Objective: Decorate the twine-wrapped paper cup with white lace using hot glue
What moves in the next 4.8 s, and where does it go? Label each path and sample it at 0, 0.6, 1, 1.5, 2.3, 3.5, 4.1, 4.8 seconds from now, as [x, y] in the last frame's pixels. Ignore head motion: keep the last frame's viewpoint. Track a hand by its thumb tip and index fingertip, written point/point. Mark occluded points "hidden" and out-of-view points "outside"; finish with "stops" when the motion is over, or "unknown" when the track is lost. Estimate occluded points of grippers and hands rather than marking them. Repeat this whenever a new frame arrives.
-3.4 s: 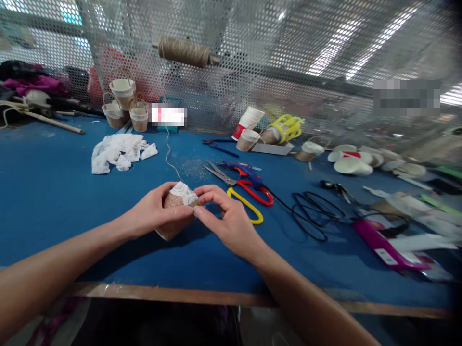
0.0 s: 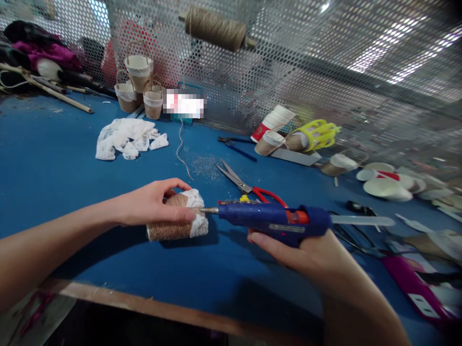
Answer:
blue hot glue gun: [276, 221] [282, 213] [265, 217] [273, 218] [269, 212] [271, 217] [266, 213] [263, 212]
left hand: [197, 214]/[194, 196] [198, 219]/[195, 198] [197, 219]/[194, 197] [196, 215]/[193, 196] [197, 219]/[191, 194] [195, 219]/[192, 191] [196, 217]/[192, 190] [195, 224]/[194, 192]
right hand: [247, 232]/[252, 237] [250, 227]/[251, 229] [240, 230]/[243, 234] [246, 232]/[255, 238] [244, 226]/[248, 232] [244, 231]/[259, 241] [241, 228]/[247, 237] [239, 228]/[242, 233]

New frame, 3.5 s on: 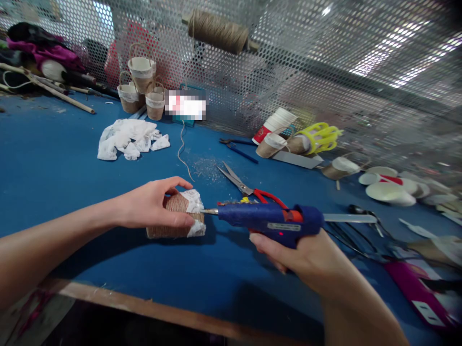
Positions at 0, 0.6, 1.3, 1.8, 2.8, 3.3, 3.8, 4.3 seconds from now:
blue hot glue gun: [272, 219] [267, 215] [264, 214] [259, 218] [270, 215] [275, 215] [274, 174] [273, 185]
left hand: [195, 220]/[193, 192] [196, 218]/[193, 192] [195, 225]/[194, 193] [195, 223]/[194, 192] [194, 217]/[194, 191] [195, 208]/[191, 185] [197, 202]/[190, 184] [200, 204]/[192, 183]
right hand: [244, 233]/[260, 244] [242, 230]/[248, 239] [239, 230]/[243, 236] [238, 234]/[246, 243] [247, 232]/[251, 240] [250, 229]/[253, 238] [268, 177]/[274, 192] [224, 205]/[215, 196]

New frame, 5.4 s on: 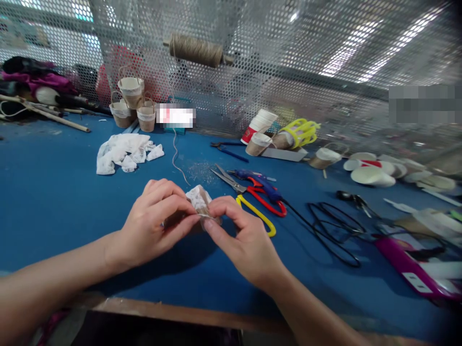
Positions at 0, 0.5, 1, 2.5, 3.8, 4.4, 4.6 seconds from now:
twine-wrapped paper cup with white lace: [189, 213] [188, 216] [188, 220] [186, 225] [190, 206] [195, 217] [199, 224]
left hand: [195, 213]/[191, 216] [189, 207]/[186, 215] [190, 206]/[181, 213] [202, 218]/[195, 192] [199, 227]/[197, 178] [205, 245]/[201, 197] [208, 260]/[207, 201]
right hand: [207, 219]/[209, 225] [204, 221]/[207, 229] [203, 227]/[205, 233] [208, 216]/[205, 226] [223, 190]/[212, 213] [230, 189]/[225, 207] [213, 204]/[213, 210]

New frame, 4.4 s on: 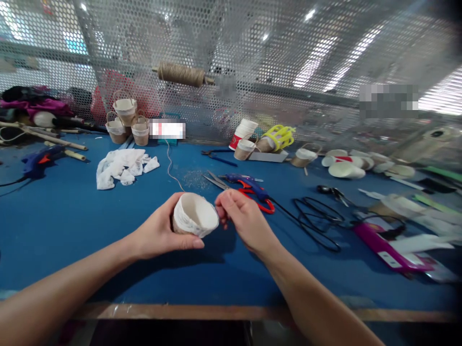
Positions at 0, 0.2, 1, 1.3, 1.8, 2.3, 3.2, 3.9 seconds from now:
twine-wrapped paper cup with white lace: [193, 219] [197, 226] [194, 224] [178, 209] [181, 202] [182, 199] [184, 209] [183, 208]
blue hot glue gun: [249, 184] [249, 184] [249, 184] [249, 184] [249, 170] [259, 181] [242, 194] [242, 193]
left hand: [204, 242]/[196, 201] [206, 255]/[202, 205] [203, 257]/[199, 211] [180, 204]/[192, 208] [187, 230]/[188, 192] [187, 206]/[191, 191] [186, 218]/[190, 198] [186, 219]/[189, 197]
right hand: [220, 191]/[218, 208] [207, 206]/[208, 212] [204, 206]/[206, 210] [238, 176]/[243, 182] [247, 176]/[258, 184] [235, 197]/[235, 203] [227, 208]/[228, 211] [233, 207]/[228, 213]

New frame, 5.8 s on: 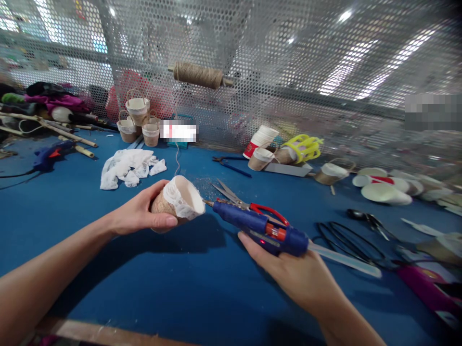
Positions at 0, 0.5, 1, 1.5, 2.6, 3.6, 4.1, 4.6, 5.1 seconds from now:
twine-wrapped paper cup with white lace: [176, 204] [176, 204] [179, 212] [181, 218] [180, 224] [179, 219] [182, 215] [183, 213] [180, 221]
blue hot glue gun: [262, 226] [262, 224] [261, 224] [254, 205] [252, 214] [257, 218] [272, 204] [251, 209] [257, 212]
left hand: [178, 220]/[180, 194] [177, 221]/[181, 193] [177, 231]/[185, 198] [162, 221]/[193, 210] [164, 228]/[194, 212] [167, 226]/[192, 204] [169, 234]/[194, 205] stops
right hand: [251, 246]/[244, 235] [250, 240]/[236, 235] [246, 237]/[240, 235] [244, 216]/[241, 227] [236, 226]/[245, 240] [239, 229]/[255, 243] [250, 215]/[250, 228] [235, 221]/[232, 237] [236, 224]/[247, 242]

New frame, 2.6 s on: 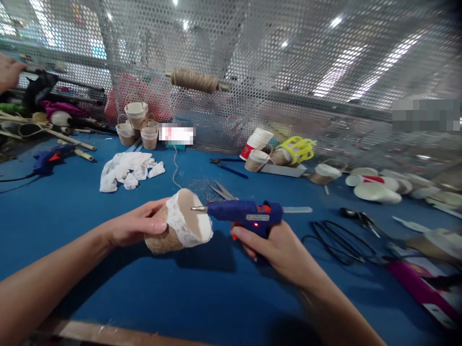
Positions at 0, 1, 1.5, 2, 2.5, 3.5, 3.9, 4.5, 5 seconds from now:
twine-wrapped paper cup with white lace: [178, 224] [177, 219] [181, 215] [182, 214] [179, 221] [178, 211] [180, 211] [181, 211] [180, 216]
blue hot glue gun: [248, 213] [252, 217] [265, 203] [246, 209] [252, 211] [262, 205] [243, 206] [257, 213] [256, 216]
left hand: [163, 227]/[192, 212] [166, 225]/[190, 204] [168, 233]/[192, 206] [169, 236]/[190, 205] [169, 233]/[190, 207] [166, 236]/[184, 200] [167, 238]/[186, 202] [170, 239]/[187, 197] [170, 240]/[189, 203]
right hand: [232, 225]/[241, 239] [235, 228]/[251, 241] [245, 214]/[246, 227] [231, 220]/[229, 235] [232, 223]/[243, 240] [243, 220]/[246, 234] [234, 221]/[231, 236] [234, 225]/[241, 237] [234, 228]/[250, 243]

